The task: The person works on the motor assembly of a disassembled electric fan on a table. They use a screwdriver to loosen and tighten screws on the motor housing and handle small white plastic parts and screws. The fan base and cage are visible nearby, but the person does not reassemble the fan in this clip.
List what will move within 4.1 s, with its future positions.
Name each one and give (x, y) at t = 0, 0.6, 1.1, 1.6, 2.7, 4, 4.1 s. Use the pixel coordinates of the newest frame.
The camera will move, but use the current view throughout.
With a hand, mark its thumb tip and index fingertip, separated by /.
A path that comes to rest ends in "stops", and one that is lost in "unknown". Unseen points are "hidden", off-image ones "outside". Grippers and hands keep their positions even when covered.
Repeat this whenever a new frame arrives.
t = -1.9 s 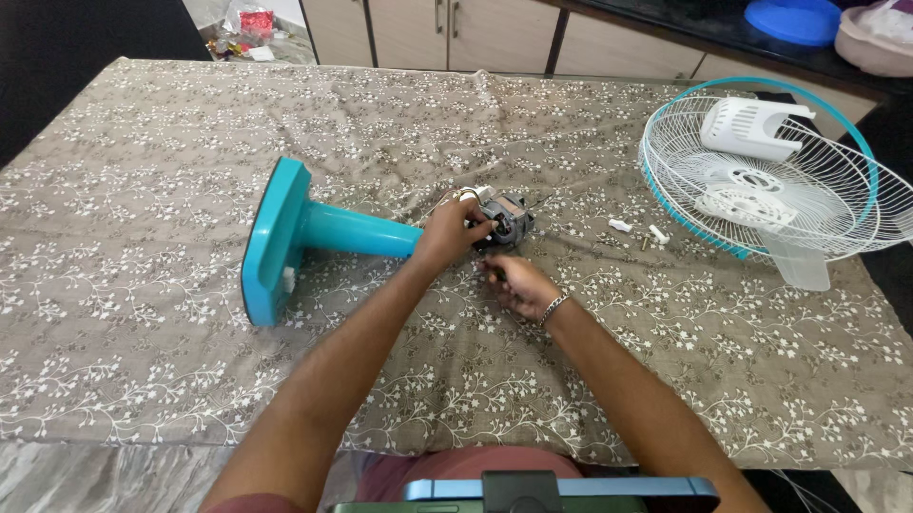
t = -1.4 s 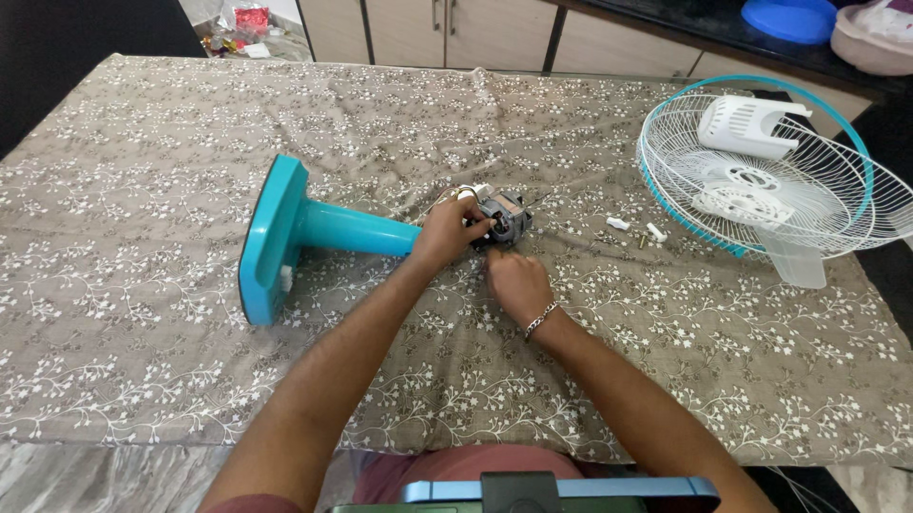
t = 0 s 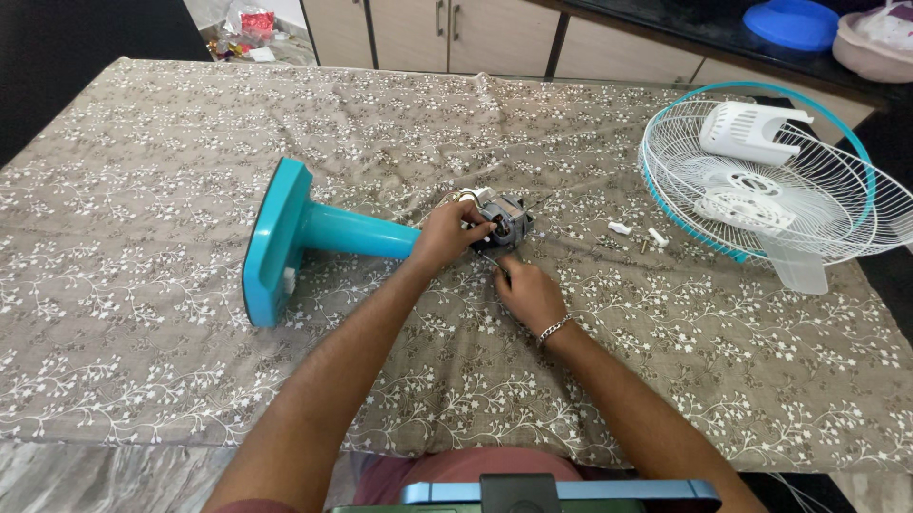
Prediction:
right hand: (497, 272)/(501, 262) (497, 275)/(502, 273) (494, 271)/(485, 281) (498, 275)/(504, 272) (499, 268)/(484, 271) stops

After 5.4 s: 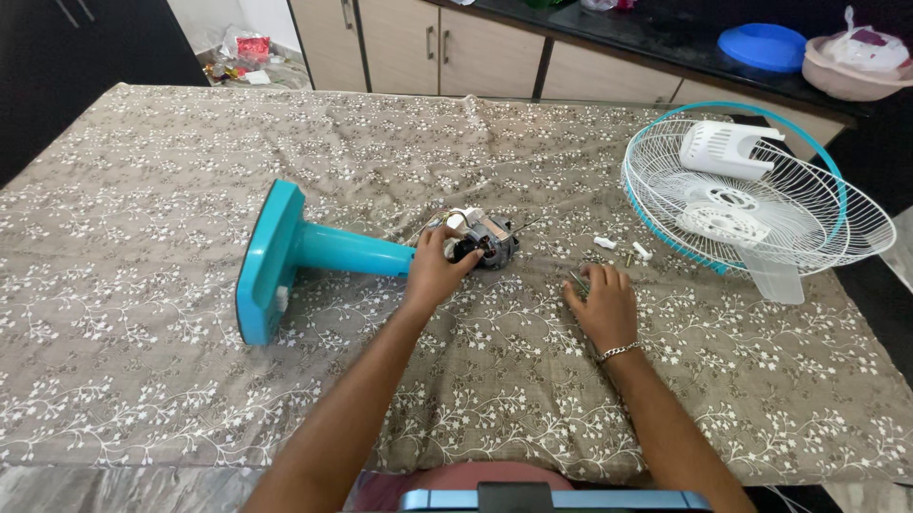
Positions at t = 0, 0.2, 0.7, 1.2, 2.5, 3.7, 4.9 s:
fan motor assembly: (485, 239) (481, 239) (479, 239) (479, 242) (485, 248) (472, 253) (467, 254)
green-handled screwdriver: (581, 286) (576, 284) (584, 293) (592, 301) stops
left hand: (478, 255)/(454, 237) (473, 269)/(445, 240) (476, 277)/(441, 236) (473, 282)/(443, 247) (470, 277)/(459, 247) (402, 280)/(386, 240) (447, 268)/(442, 254)
right hand: (566, 286)/(586, 275) (565, 284)/(582, 271) (529, 267)/(563, 249) (469, 273)/(512, 220) (589, 276)/(596, 285) (457, 297)/(463, 255) (484, 286)/(474, 257)

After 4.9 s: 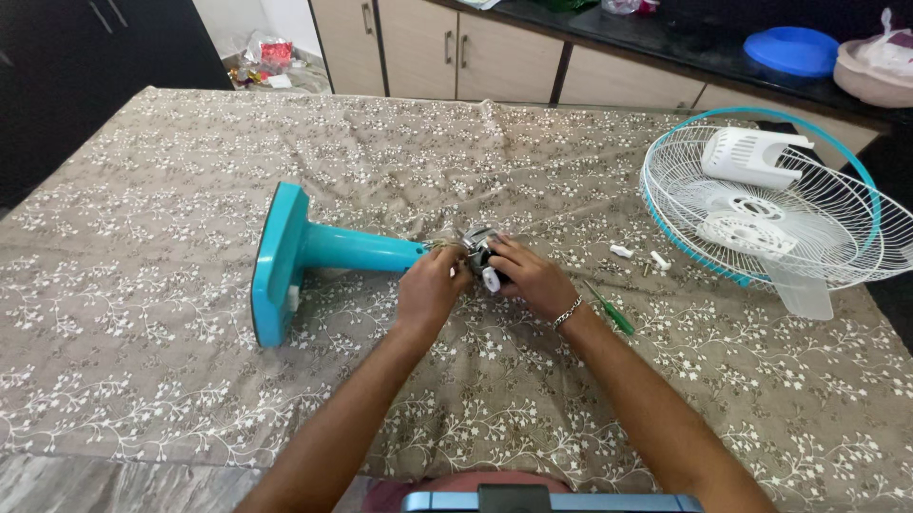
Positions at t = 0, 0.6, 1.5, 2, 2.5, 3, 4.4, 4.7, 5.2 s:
fan motor assembly: (485, 256) (500, 235) (500, 232) (501, 234) (500, 242) (493, 248) stops
left hand: (465, 270)/(460, 256) (509, 271)/(503, 255) (485, 277)/(487, 272) (499, 276)/(495, 275) (495, 277)/(492, 265) (488, 270)/(485, 264) (489, 254)/(479, 256) (490, 260)/(487, 256) (491, 270)/(486, 244)
right hand: (501, 289)/(493, 259) (522, 248)/(531, 219) (517, 253)/(521, 230) (522, 238)/(520, 235) (520, 246)/(514, 244) (510, 268)/(512, 232) (504, 267)/(507, 231) (501, 263)/(516, 239) (513, 271)/(510, 237)

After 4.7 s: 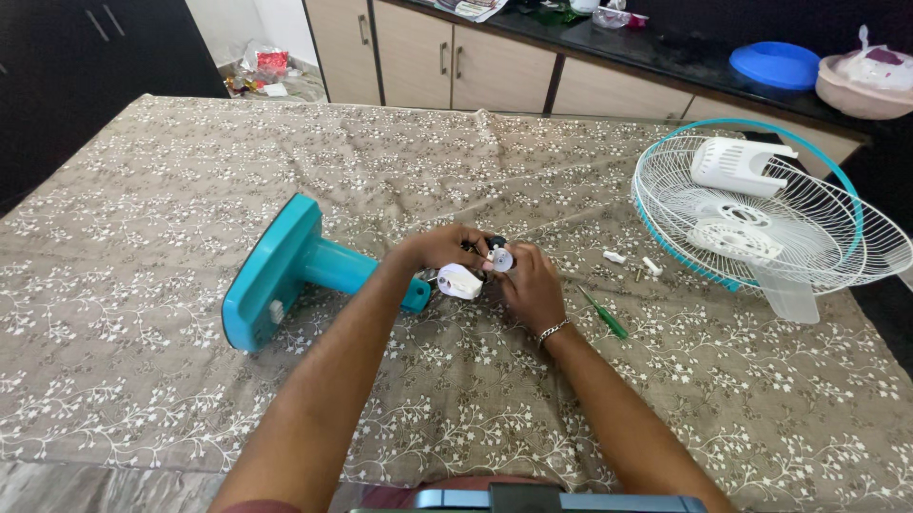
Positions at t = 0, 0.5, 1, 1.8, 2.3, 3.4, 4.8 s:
left hand: (486, 269)/(483, 265) (487, 278)/(482, 253) (488, 286)/(511, 239) (485, 287)/(509, 240) (490, 288)/(508, 243) (494, 288)/(513, 245) (494, 282)/(508, 237)
right hand: (496, 272)/(511, 248) (509, 279)/(506, 246) (502, 281)/(508, 248) (497, 276)/(509, 253) (495, 281)/(514, 260) (622, 267)/(617, 263) (608, 284)/(589, 274)

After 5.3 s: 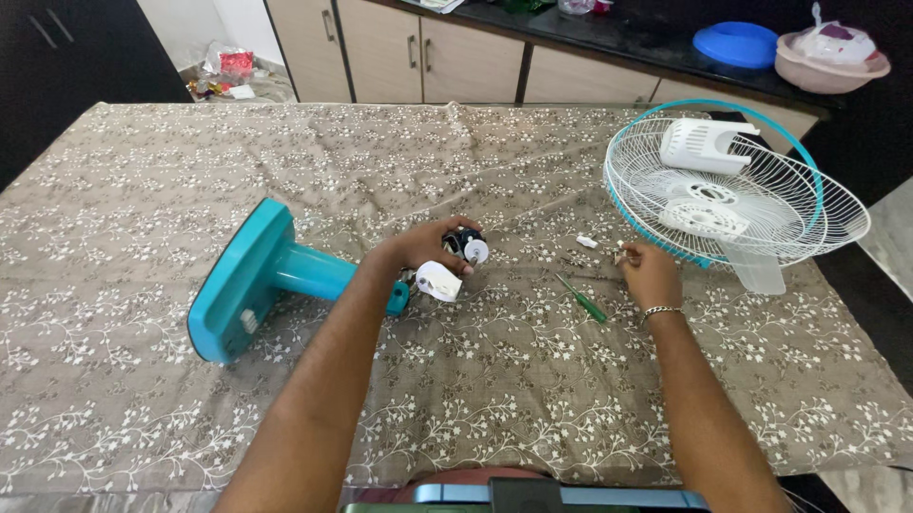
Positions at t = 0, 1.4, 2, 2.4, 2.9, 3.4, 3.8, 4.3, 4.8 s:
small white plastic pin: (623, 254) (637, 261) (637, 248) (638, 240) stops
metal bolt: hidden (590, 268) (590, 268) (587, 266) (596, 266) (605, 265) (613, 265) stops
right hand: (614, 254)/(618, 240) (623, 261)/(623, 254) (608, 247)/(596, 240) (581, 265)/(586, 260) (579, 260)/(577, 255) (605, 245)/(604, 238) (658, 231)/(654, 240) (601, 274)/(644, 247) (615, 224)/(650, 218)

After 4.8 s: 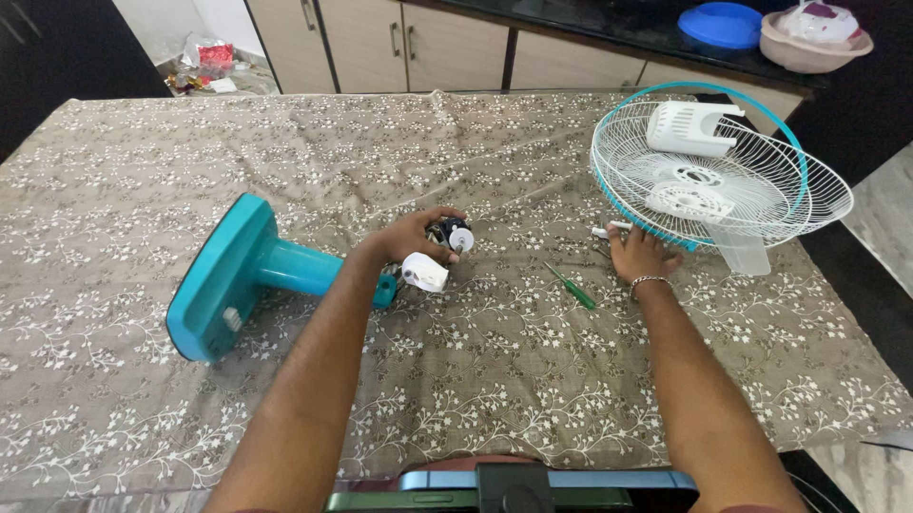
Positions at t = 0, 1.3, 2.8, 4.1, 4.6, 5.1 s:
teal fan base with column: (251, 271) (251, 271) (168, 264) (173, 267) (220, 273) (245, 275)
fan motor assembly: (449, 237) (448, 241) (273, 107) (267, 132) (352, 179) (392, 205)
small white plastic knob: (601, 232) (598, 246) (593, 241) (593, 241) (576, 238) (554, 235)
small white plastic pin: (621, 225) hidden (604, 249) (602, 261) (590, 247) (617, 235)
left hand: (455, 263)/(463, 217) (452, 268)/(463, 223) (264, 117)/(226, 38) (264, 143)/(222, 83) (358, 197)/(336, 136) (402, 229)/(392, 175)
right hand: (603, 212)/(637, 204) (576, 237)/(591, 228) (584, 250)/(625, 226) (601, 263)/(586, 248) (577, 254)/(582, 234) (617, 226)/(619, 223)

